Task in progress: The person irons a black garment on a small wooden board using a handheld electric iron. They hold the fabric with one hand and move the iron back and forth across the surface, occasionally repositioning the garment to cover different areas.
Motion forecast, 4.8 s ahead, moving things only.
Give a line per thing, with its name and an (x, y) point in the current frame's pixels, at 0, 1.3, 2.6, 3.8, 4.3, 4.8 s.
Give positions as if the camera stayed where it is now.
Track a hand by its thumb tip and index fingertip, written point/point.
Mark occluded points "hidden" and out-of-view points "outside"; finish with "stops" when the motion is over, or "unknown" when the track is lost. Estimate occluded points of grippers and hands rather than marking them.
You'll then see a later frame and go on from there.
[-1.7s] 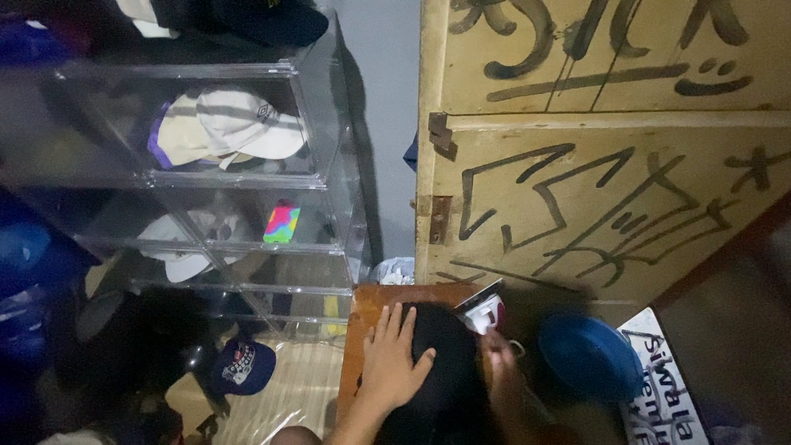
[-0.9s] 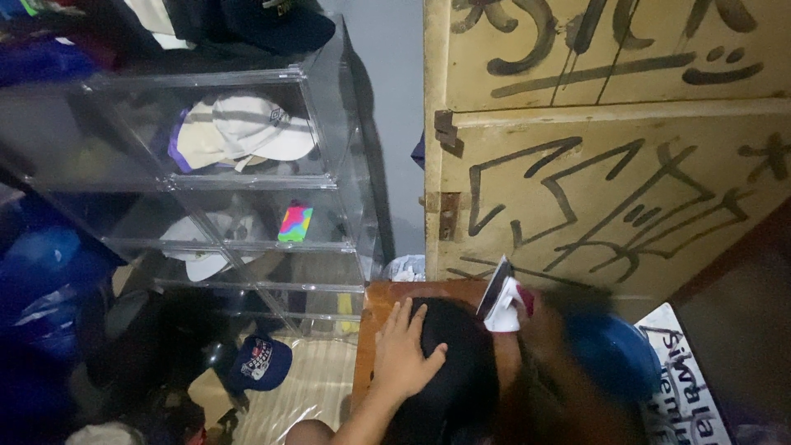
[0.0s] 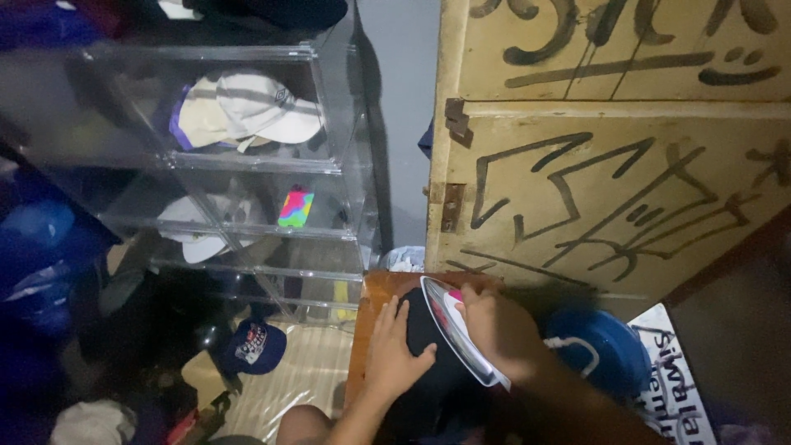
white and pink electric iron: (460, 330) (451, 313) (471, 354) (464, 334) (460, 324) (464, 342)
right hand: (458, 307)/(471, 306) (449, 280)/(459, 282) (476, 334)/(480, 335) (460, 308)/(469, 314) (462, 294)/(468, 293) (468, 313)/(477, 312)

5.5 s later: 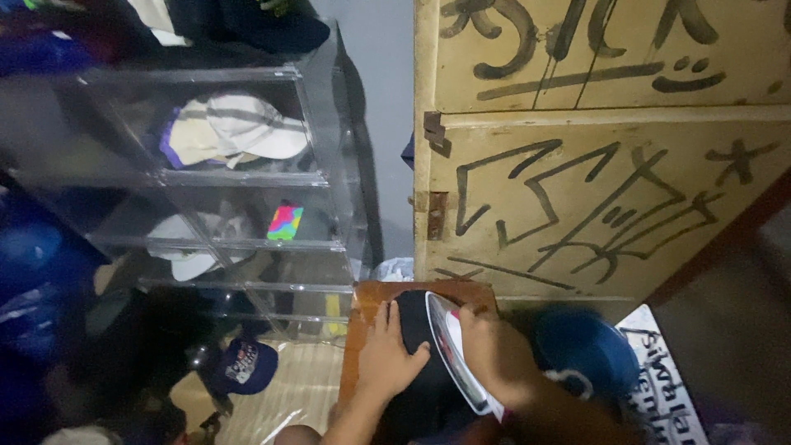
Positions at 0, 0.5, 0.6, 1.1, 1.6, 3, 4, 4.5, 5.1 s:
white and pink electric iron: (461, 352) (444, 316) (443, 315) (464, 353) (449, 321) (449, 324) (461, 346) (440, 309) (463, 347)
right hand: (457, 332)/(475, 314) (452, 288)/(451, 290) (449, 283)/(450, 286) (467, 329)/(472, 331) (460, 293)/(458, 296) (462, 292)/(458, 295) (476, 317)/(474, 324) (447, 276)/(449, 281) (474, 319)/(474, 323)

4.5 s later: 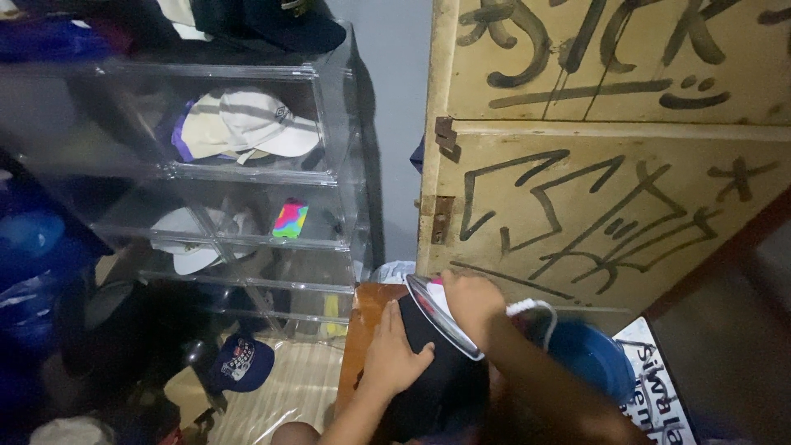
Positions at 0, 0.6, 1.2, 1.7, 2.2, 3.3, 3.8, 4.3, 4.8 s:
white and pink electric iron: (445, 315) (473, 352) (470, 341) (476, 339) (507, 322) (488, 310) stops
black hat: (433, 366) (434, 367) (435, 366) (435, 367) (435, 372) (426, 377) (426, 374) (425, 376) (433, 395)
left hand: (431, 345)/(394, 301) (434, 348)/(400, 302) (432, 347)/(405, 302) (433, 349)/(408, 303) (432, 351)/(405, 306) (398, 375)/(361, 358) (384, 372)/(364, 350) (388, 383)/(363, 365) (375, 331)/(382, 332)
right hand: (454, 282)/(455, 287) (481, 327)/(481, 331) (479, 308)/(479, 312) (480, 307)/(483, 317) (524, 310)/(525, 294) (479, 326)/(492, 324) (501, 354)/(516, 343) (480, 382)/(487, 369) outside/(492, 398)

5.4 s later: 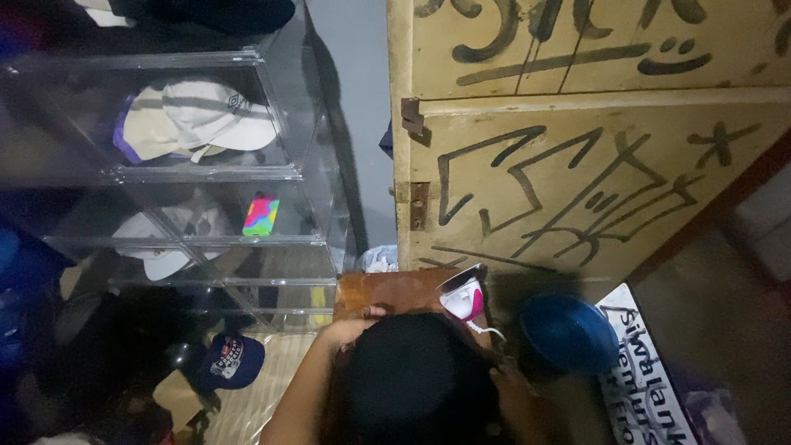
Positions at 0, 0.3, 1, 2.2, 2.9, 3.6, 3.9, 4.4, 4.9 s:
white and pink electric iron: (462, 294) (462, 294) (462, 294) (462, 294) (462, 294) (467, 285) (504, 261) (449, 335) (439, 337)
black hat: (418, 379) (420, 380) (414, 372) (410, 359) (413, 355) (416, 354) (414, 360) stops
left hand: (379, 310)/(382, 311) (364, 319)/(364, 304) (331, 346)/(341, 339) (362, 359)/(353, 328) (379, 334)/(377, 307) (403, 347)/(382, 307) (403, 350)/(379, 306) (426, 372)/(380, 304) (426, 374)/(381, 307)
right hand: (491, 369)/(493, 361) (501, 376)/(492, 360) (493, 387)/(509, 359) (446, 373)/(454, 325) (445, 346)/(447, 304) (472, 295)/(475, 299) (520, 274)/(534, 258) (472, 324)/(461, 322) (440, 318)/(439, 312)

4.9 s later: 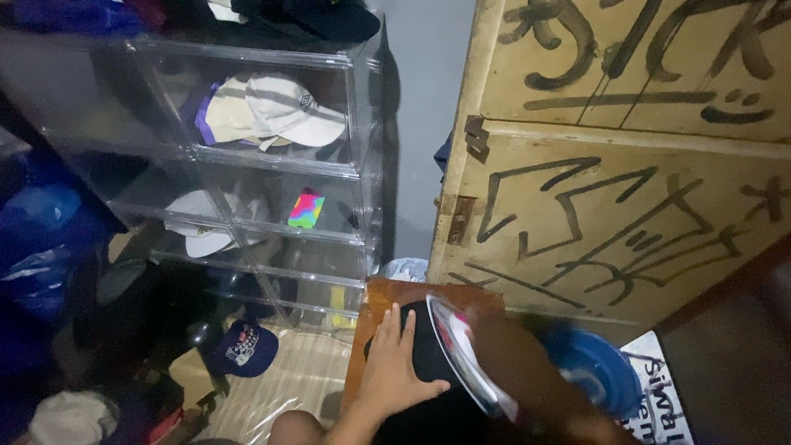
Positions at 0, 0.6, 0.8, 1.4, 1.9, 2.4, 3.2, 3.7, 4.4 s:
white and pink electric iron: (467, 352) (452, 328) (464, 364) (452, 325) (464, 356) (463, 347) (459, 327) (471, 349) (491, 374)
black hat: (434, 368) (437, 371) (433, 373) (437, 367) (429, 360) (428, 354) (430, 345) (436, 349) (448, 364)
left hand: (447, 388)/(411, 313) (441, 383)/(413, 313) (440, 385)/(411, 314) (440, 393)/(411, 312) (441, 395)/(415, 314) (441, 393)/(412, 313) (414, 362)/(412, 311) (447, 390)/(412, 310) (453, 397)/(418, 310)
right hand: (470, 333)/(468, 327) (453, 302)/(457, 301) (471, 346)/(468, 341) (450, 300)/(453, 289) (474, 334)/(469, 333) (483, 327)/(478, 326) (473, 299)/(467, 302) (494, 333)/(486, 328) (515, 362)/(501, 355)

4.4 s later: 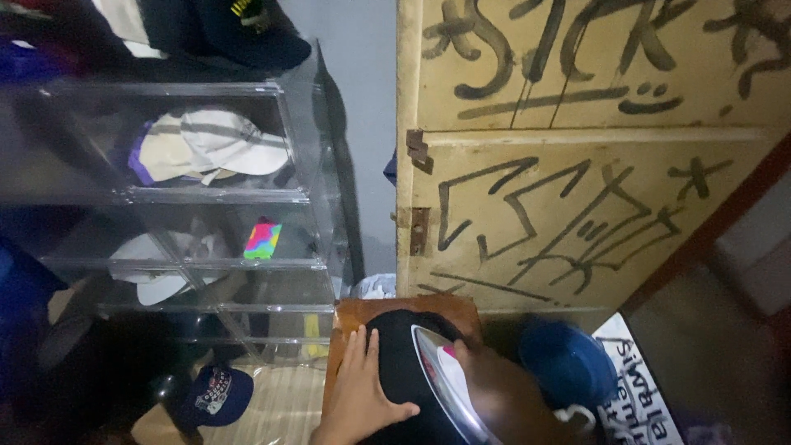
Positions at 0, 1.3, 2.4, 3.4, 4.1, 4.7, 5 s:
white and pink electric iron: (450, 383) (421, 342) (439, 385) (429, 357) (438, 377) (433, 354) (440, 379)
right hand: (469, 368)/(457, 363) (429, 307)/(426, 312) (450, 375)/(445, 347) (430, 333)/(434, 336) (452, 355)/(444, 339) (437, 321)/(439, 328) (444, 351)/(445, 349)

